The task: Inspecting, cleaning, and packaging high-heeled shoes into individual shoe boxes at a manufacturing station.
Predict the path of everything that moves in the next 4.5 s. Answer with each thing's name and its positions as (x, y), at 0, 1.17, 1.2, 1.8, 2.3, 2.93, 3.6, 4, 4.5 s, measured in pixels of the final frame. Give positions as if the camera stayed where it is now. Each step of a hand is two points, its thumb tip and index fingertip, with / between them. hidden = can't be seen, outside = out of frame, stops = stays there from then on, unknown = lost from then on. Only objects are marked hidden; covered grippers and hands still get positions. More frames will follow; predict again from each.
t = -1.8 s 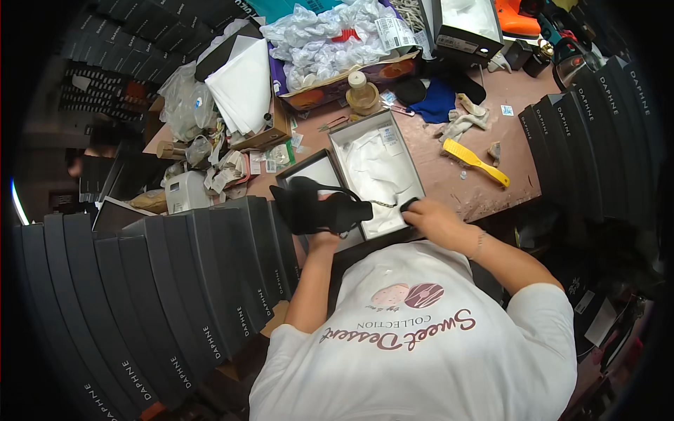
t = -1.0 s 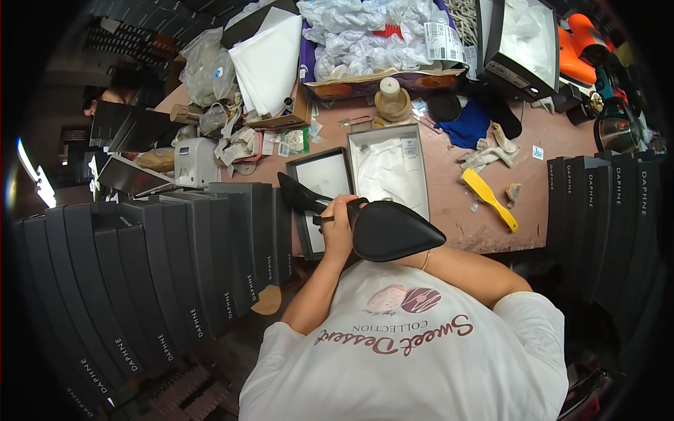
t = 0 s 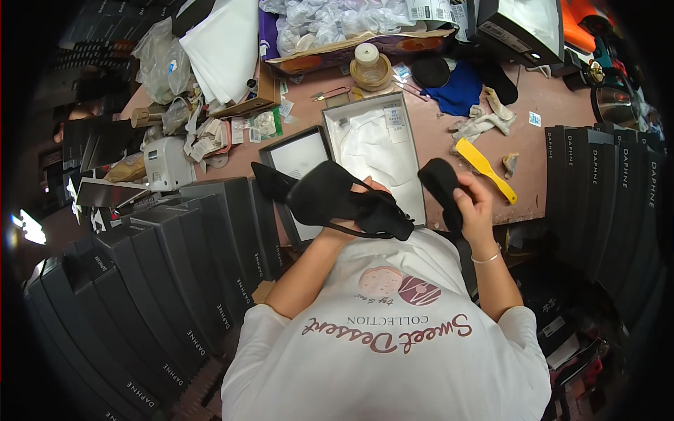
black high-heeled shoe: (345, 203) (368, 158) (371, 159) (386, 166) (377, 165) stops
black high-heeled shoe: (274, 184) (274, 184) (274, 184) (274, 184) (252, 200) (236, 214) (270, 238) (291, 262) (307, 227)
black cleaning pad: (442, 191) (438, 163) stops
left hand: (363, 177)/(383, 192) (373, 178)/(391, 187) (374, 179)/(392, 186) (298, 199)/(286, 197) (298, 206)/(303, 186) (311, 205)/(302, 172) (309, 213)/(349, 203) (321, 194)/(352, 197) (313, 192)/(333, 186)
right hand: (454, 190)/(450, 177) (418, 232)/(416, 168) (415, 247)/(407, 176) (409, 233)/(417, 214) (378, 233)/(371, 201) (357, 248)/(355, 237) (353, 218)/(332, 191) (362, 224)/(336, 203) (482, 176)/(484, 150)

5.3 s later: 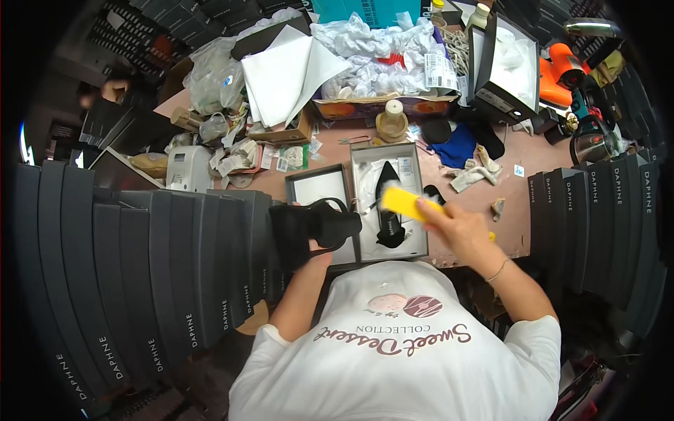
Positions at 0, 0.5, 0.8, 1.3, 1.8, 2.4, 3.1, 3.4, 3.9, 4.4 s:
black high-heeled shoe: (313, 228) (311, 228) (307, 227) (320, 229) (320, 238) (316, 229) (348, 227) (347, 228) (352, 227) (346, 223)
yellow brush: (434, 213) (461, 195) (463, 191) (463, 205) stops
white tissue paper wad: hidden hidden hidden hidden (384, 83) (375, 133) (341, 214) (340, 212) (344, 213) (339, 210)
left hand: (293, 206)/(317, 202) (292, 215)/(303, 208) (319, 225)/(342, 234) (314, 251)/(304, 250) (318, 250)/(314, 239) (318, 235)/(317, 234) (344, 225)/(347, 216) (352, 228)/(350, 218) (358, 227)/(356, 218) (357, 233)/(358, 231)
right hand: (427, 229)/(419, 203) (461, 206)/(465, 186) (448, 211)/(455, 189) (422, 109)/(420, 95) (388, 89)/(385, 81) (373, 122)/(368, 120) (346, 222)/(346, 206) (347, 221)/(354, 213) (354, 221)/(349, 195) (337, 215)/(335, 173)

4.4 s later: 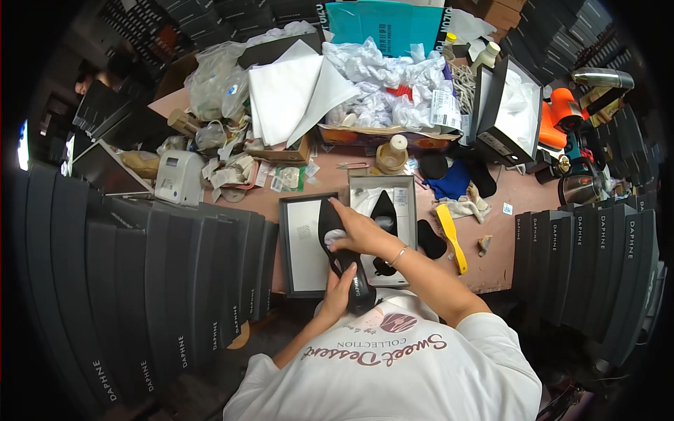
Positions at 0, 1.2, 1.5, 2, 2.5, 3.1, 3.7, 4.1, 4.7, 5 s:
black high-heeled shoe: (343, 255) (296, 234) stops
white tissue paper sheet: hidden (392, 92) (357, 68) (325, 101) (339, 93) (379, 162) (355, 157) (357, 152) (304, 189) (294, 200)
long white tissue paper piece: hidden hidden hidden hidden hidden hidden hidden (392, 130) (412, 119) (442, 85)
left hand: (351, 264)/(352, 261) (397, 90)/(390, 85) (354, 69)/(343, 57) (315, 105)/(307, 92) (331, 91)/(319, 75) (363, 151)/(361, 139) (361, 139)/(350, 128) (322, 136)/(332, 133) (269, 180)/(276, 172) (246, 210)/(254, 202)
right hand: (332, 244)/(334, 201) (412, 105)/(412, 91) (410, 120)/(404, 116) (405, 125)/(405, 123) (445, 77)/(442, 76) (404, 143)/(403, 141) (370, 140)/(368, 129) (411, 130)/(411, 126) (459, 81)/(454, 67) (482, 50)/(483, 34)

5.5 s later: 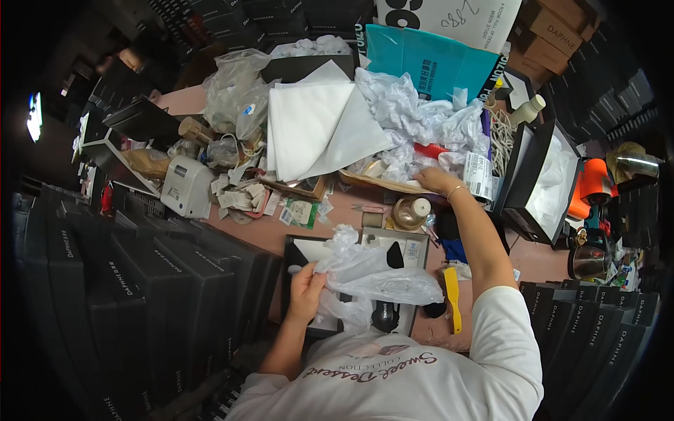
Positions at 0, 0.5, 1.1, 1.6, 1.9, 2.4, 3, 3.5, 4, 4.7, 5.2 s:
white tissue paper sheet: (363, 279) (370, 304) (368, 286) (391, 326) (399, 300) (394, 300) (386, 327) (375, 318) (367, 325) (375, 317) (372, 322)
long white tissue paper piece: (413, 165) (423, 182) hidden hidden hidden hidden hidden hidden hidden hidden hidden
left hand: (321, 273)/(331, 267) (339, 285)/(349, 281) (333, 284)/(346, 277) (352, 316)/(375, 302) (372, 318)/(380, 298) (373, 315)/(379, 286) (384, 320)/(390, 290) (340, 323)/(367, 283) (365, 307)/(375, 296) (367, 321)/(376, 306) (363, 311)/(372, 292)
right hand: (413, 177)/(420, 180) (368, 289)/(362, 264) (349, 336)/(353, 307) (386, 330)/(399, 286) (395, 299)/(396, 284) (400, 306)/(400, 294) (387, 328)/(386, 307) (396, 307)/(399, 299) (391, 324)/(373, 312) (392, 317)/(393, 301) (376, 334)/(372, 314)

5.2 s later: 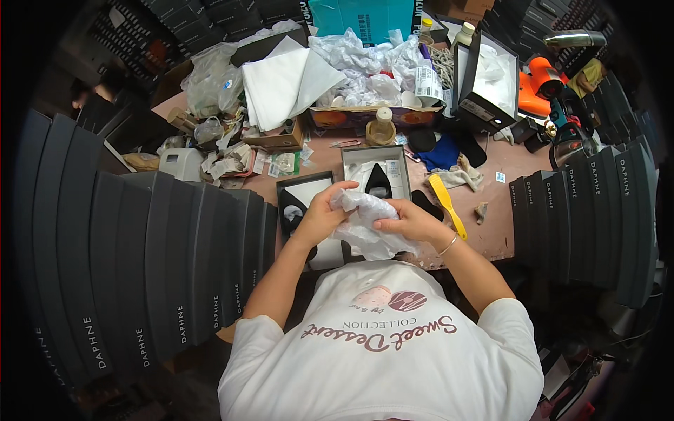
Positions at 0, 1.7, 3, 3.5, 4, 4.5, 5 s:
black high-heeled shoe: (379, 186) (379, 186) (381, 197) (386, 209) (366, 184) (377, 196) (382, 204)
white tissue paper sheet: (371, 221) (395, 225) (379, 204) (384, 191) (361, 161) (372, 180) (380, 191)
left hand: (359, 211)/(363, 193) (376, 236)/(391, 224) (385, 227)/(388, 228) (384, 234)/(384, 224) (351, 196)/(366, 194) (350, 221)/(361, 205) (375, 216)/(383, 220)
right hand: (377, 227)/(369, 214) (387, 236)/(391, 214) (384, 209)/(382, 200) (384, 196)/(391, 173) (393, 215)/(368, 228) (376, 223)/(383, 222) (406, 250)/(408, 223)

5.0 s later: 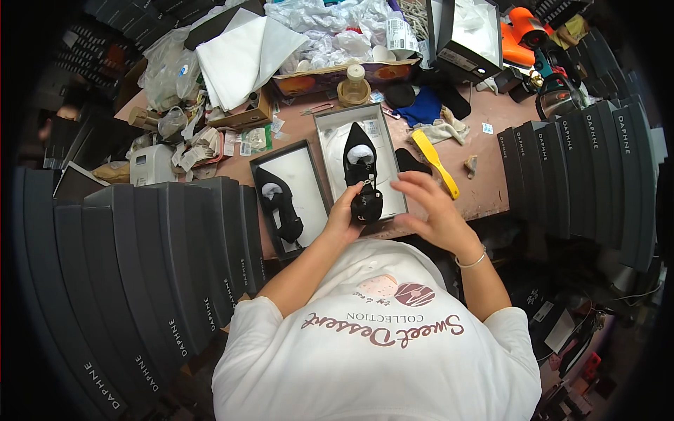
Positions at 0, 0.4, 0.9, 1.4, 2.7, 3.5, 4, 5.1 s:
black high-heeled shoe: (362, 174) (373, 183) (374, 191) (380, 197) (366, 201) (359, 187) (371, 190) (341, 181)
yellow brush: (435, 163) (435, 163) (435, 163) (435, 163) (435, 163) (435, 163) (435, 163) (413, 120)
white tissue paper sheet: (360, 155) (379, 164) (380, 177) (382, 180) (363, 179) (355, 162) (369, 168) (345, 155)
left hand: (358, 182)/(367, 185) (370, 222)/(353, 197) (358, 242)/(348, 230) (327, 219)/(329, 211) (354, 178)/(361, 176) (363, 186)/(356, 176) (371, 194)/(364, 183) (336, 187)/(323, 150)
right hand: (397, 218)/(395, 187) (372, 230)/(376, 211) (364, 246)/(361, 228) (369, 249)/(379, 231) (379, 252)/(391, 237) (380, 267)/(370, 206) (372, 173)/(385, 128) (421, 140)/(418, 120)

